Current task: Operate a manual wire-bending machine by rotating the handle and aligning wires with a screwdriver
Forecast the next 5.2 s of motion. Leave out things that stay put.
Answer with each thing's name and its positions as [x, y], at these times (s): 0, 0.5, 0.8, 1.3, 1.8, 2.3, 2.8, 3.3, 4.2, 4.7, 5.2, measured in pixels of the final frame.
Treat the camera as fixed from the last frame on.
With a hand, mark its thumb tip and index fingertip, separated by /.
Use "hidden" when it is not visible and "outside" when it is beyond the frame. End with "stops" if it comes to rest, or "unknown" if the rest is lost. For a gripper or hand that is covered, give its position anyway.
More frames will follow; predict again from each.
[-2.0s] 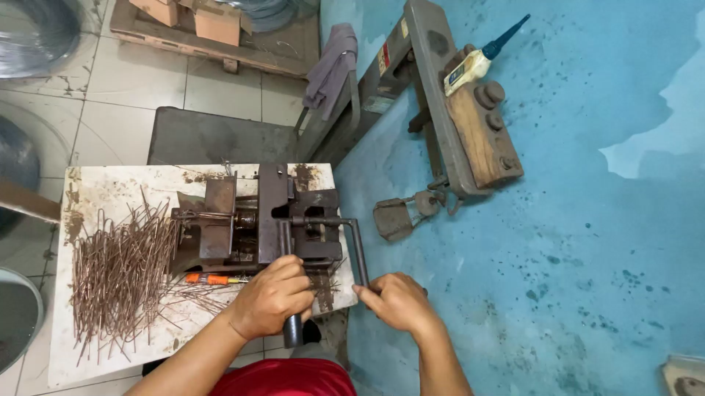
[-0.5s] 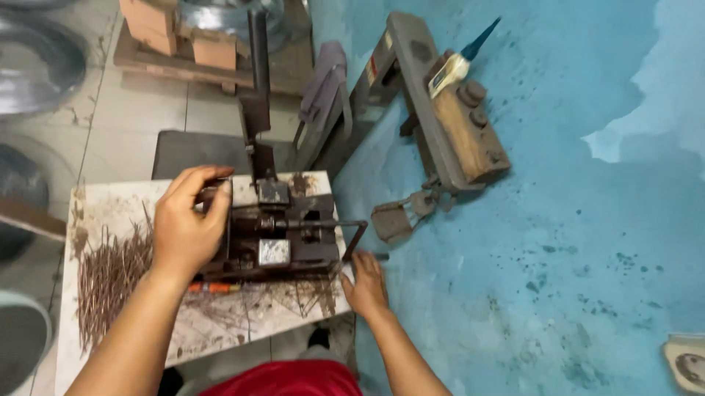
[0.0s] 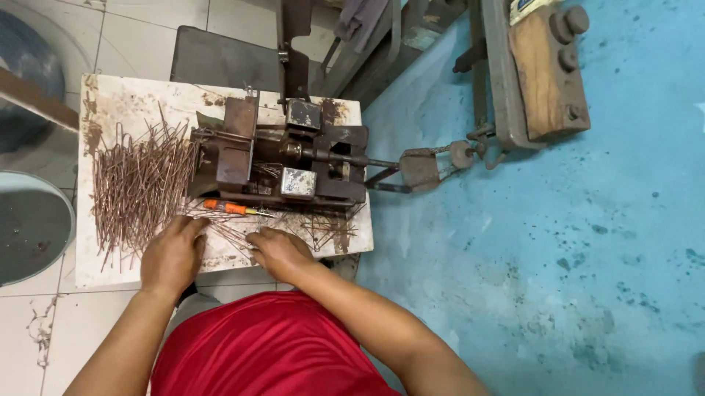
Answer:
thin copper-colored wire pieces: hidden hidden [206, 223] [228, 216] [287, 188] [272, 147] [258, 143] hidden hidden hidden hidden
left hand: [202, 242]/[208, 225] [203, 232]/[214, 226] [179, 236]/[192, 223] [202, 216]/[202, 206] [251, 180]/[247, 178] [240, 160]/[239, 142] [268, 174]/[267, 146] [264, 178]/[262, 156] [252, 172]/[267, 133] [259, 179]/[274, 131] outside
right hand: [252, 252]/[249, 243] [248, 246]/[249, 237] [255, 247]/[249, 242] [255, 236]/[252, 225] [335, 199]/[333, 194] [319, 153]/[318, 152] [301, 150]/[298, 148] [255, 207]/[262, 202] [368, 180]/[367, 165] [366, 196]/[371, 186] [345, 214]/[363, 185]

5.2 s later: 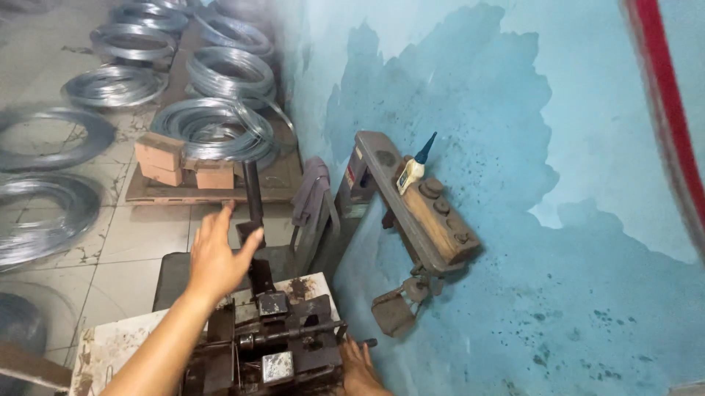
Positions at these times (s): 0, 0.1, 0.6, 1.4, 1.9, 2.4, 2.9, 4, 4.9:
dark hinged clamp lever with black handle: [254, 231] [254, 231] [257, 252] [281, 356] [283, 358] [284, 357] [283, 354] [283, 356] [260, 245]
black metal crank handle: [340, 333] [340, 333] [341, 342] [335, 307] [356, 314] [346, 350] [338, 299] [346, 351] [360, 348]
left hand: [259, 232]/[232, 202] [261, 192]/[226, 175] [287, 208]/[273, 227] outside outside outside outside outside [281, 199]/[273, 208]
right hand: [327, 383]/[338, 346] [325, 387]/[338, 349] [355, 387]/[344, 361] [331, 295]/[329, 294] [386, 320]/[380, 301] outside/[352, 392] [333, 282]/[330, 275] outside/[354, 389] [349, 380]/[365, 390]

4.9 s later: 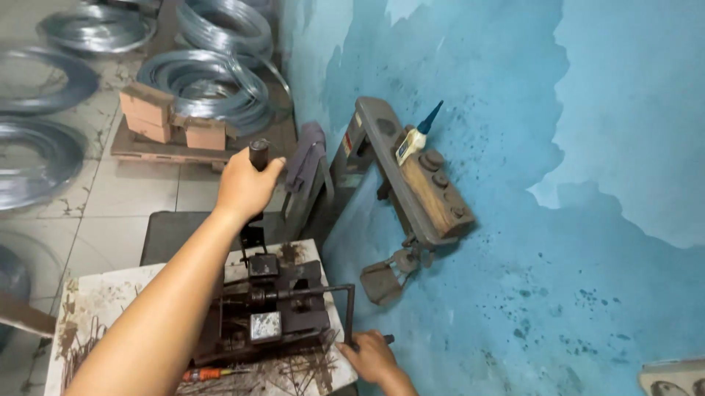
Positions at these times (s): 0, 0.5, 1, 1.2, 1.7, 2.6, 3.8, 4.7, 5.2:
dark hinged clamp lever with black handle: [253, 207] [250, 211] [247, 192] stops
black metal crank handle: [349, 315] [345, 310] [341, 293] stops
thin copper-colored wire pieces: hidden hidden hidden hidden hidden hidden [174, 392] [200, 353] [247, 298]
left hand: [279, 158]/[270, 168] [251, 180]/[234, 146] [225, 317]/[228, 301] [228, 312]/[235, 301] [168, 351]/[165, 342] outside/[163, 385] [142, 390]/[146, 387] [170, 348]/[176, 337] [200, 311]/[202, 298]
right hand: [337, 343]/[351, 353] [334, 339]/[343, 340] [325, 350]/[337, 316] [319, 357]/[334, 326] outside outside/[190, 391] outside/[211, 388] [235, 377]/[234, 381] [298, 294]/[302, 295]

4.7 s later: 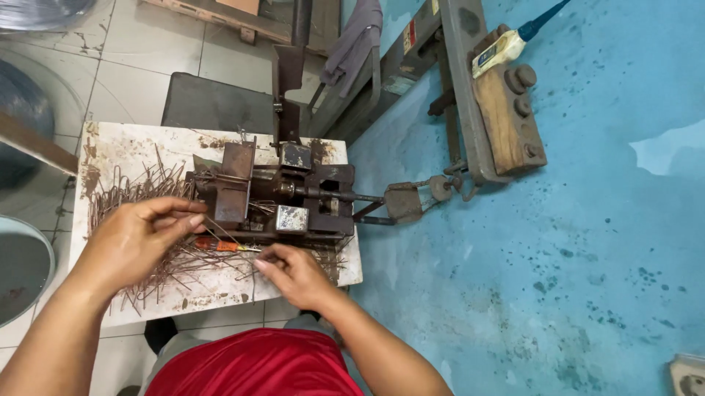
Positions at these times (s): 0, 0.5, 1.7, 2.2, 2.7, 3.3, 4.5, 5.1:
dark hinged clamp lever with black handle: [293, 65] [293, 65] [293, 65] [293, 65] [293, 65] [293, 65] [299, 67] [299, 210]
black metal crank handle: [369, 208] [369, 208] [369, 208] [369, 208] [368, 204] [361, 189] [361, 214] [395, 183]
thin copper-colored wire pieces: [226, 234] [280, 190] [269, 193] hidden hidden hidden hidden hidden
left hand: [197, 223]/[202, 213] [229, 193]/[231, 178] [265, 213]/[261, 188] [252, 202]/[254, 193] [255, 204]/[254, 190] [252, 214]/[265, 174] [357, 10]/outside [312, 261]/[315, 273]
right hand: [258, 264]/[256, 267] [335, 200]/[337, 201] [310, 200]/[309, 198] [272, 258]/[272, 253] [363, 212]/[367, 211] [360, 213]/[362, 180] [349, 263]/[354, 236] [419, 181]/[422, 165]

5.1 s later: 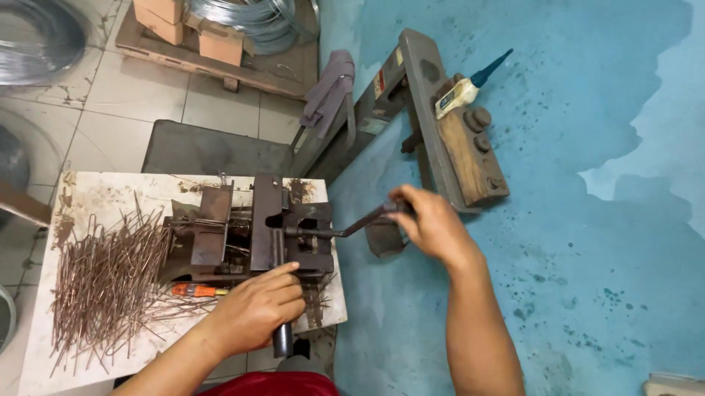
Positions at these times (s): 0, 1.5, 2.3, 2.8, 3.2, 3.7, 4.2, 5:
dark hinged clamp lever with black handle: [277, 249] [277, 252] [278, 249] [280, 249] [280, 250] [278, 251] [285, 240] [274, 120]
black metal crank handle: [367, 219] [355, 262] [358, 231] [338, 254] [363, 203] [339, 250] [354, 263] [366, 269]
left hand: [286, 300]/[290, 312] [303, 312]/[282, 316] [305, 304]/[287, 311] [307, 307]/[287, 312] [310, 311]/[293, 312] [308, 308]/[291, 314] [319, 306]/[297, 304] [303, 83]/[281, 71]
right hand: [388, 217]/[391, 201] [382, 310]/[382, 304] [403, 255]/[396, 248] [333, 295]/[339, 291] [390, 189]/[391, 174] [336, 270]/[341, 261] [333, 292]/[354, 312] [341, 287]/[356, 304]

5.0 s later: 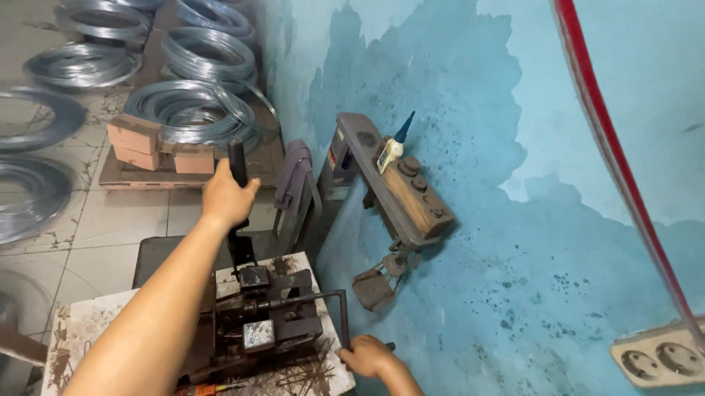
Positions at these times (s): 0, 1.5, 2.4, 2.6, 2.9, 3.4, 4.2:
black metal crank handle: [344, 319] [321, 297] stops
thin copper-colored wire pieces: hidden hidden [195, 384] [215, 373] [234, 346] [234, 305] hidden
left hand: [255, 180]/[237, 176] outside [168, 377]/[163, 377] [182, 358]/[180, 359] [194, 336]/[196, 329] [213, 331]/[211, 306] [234, 325]/[224, 317]
right hand: [336, 349]/[355, 363] outside outside/[224, 388] [251, 381]/[251, 372] [279, 349]/[281, 348] [272, 298]/[269, 295] [243, 343]/[243, 343]

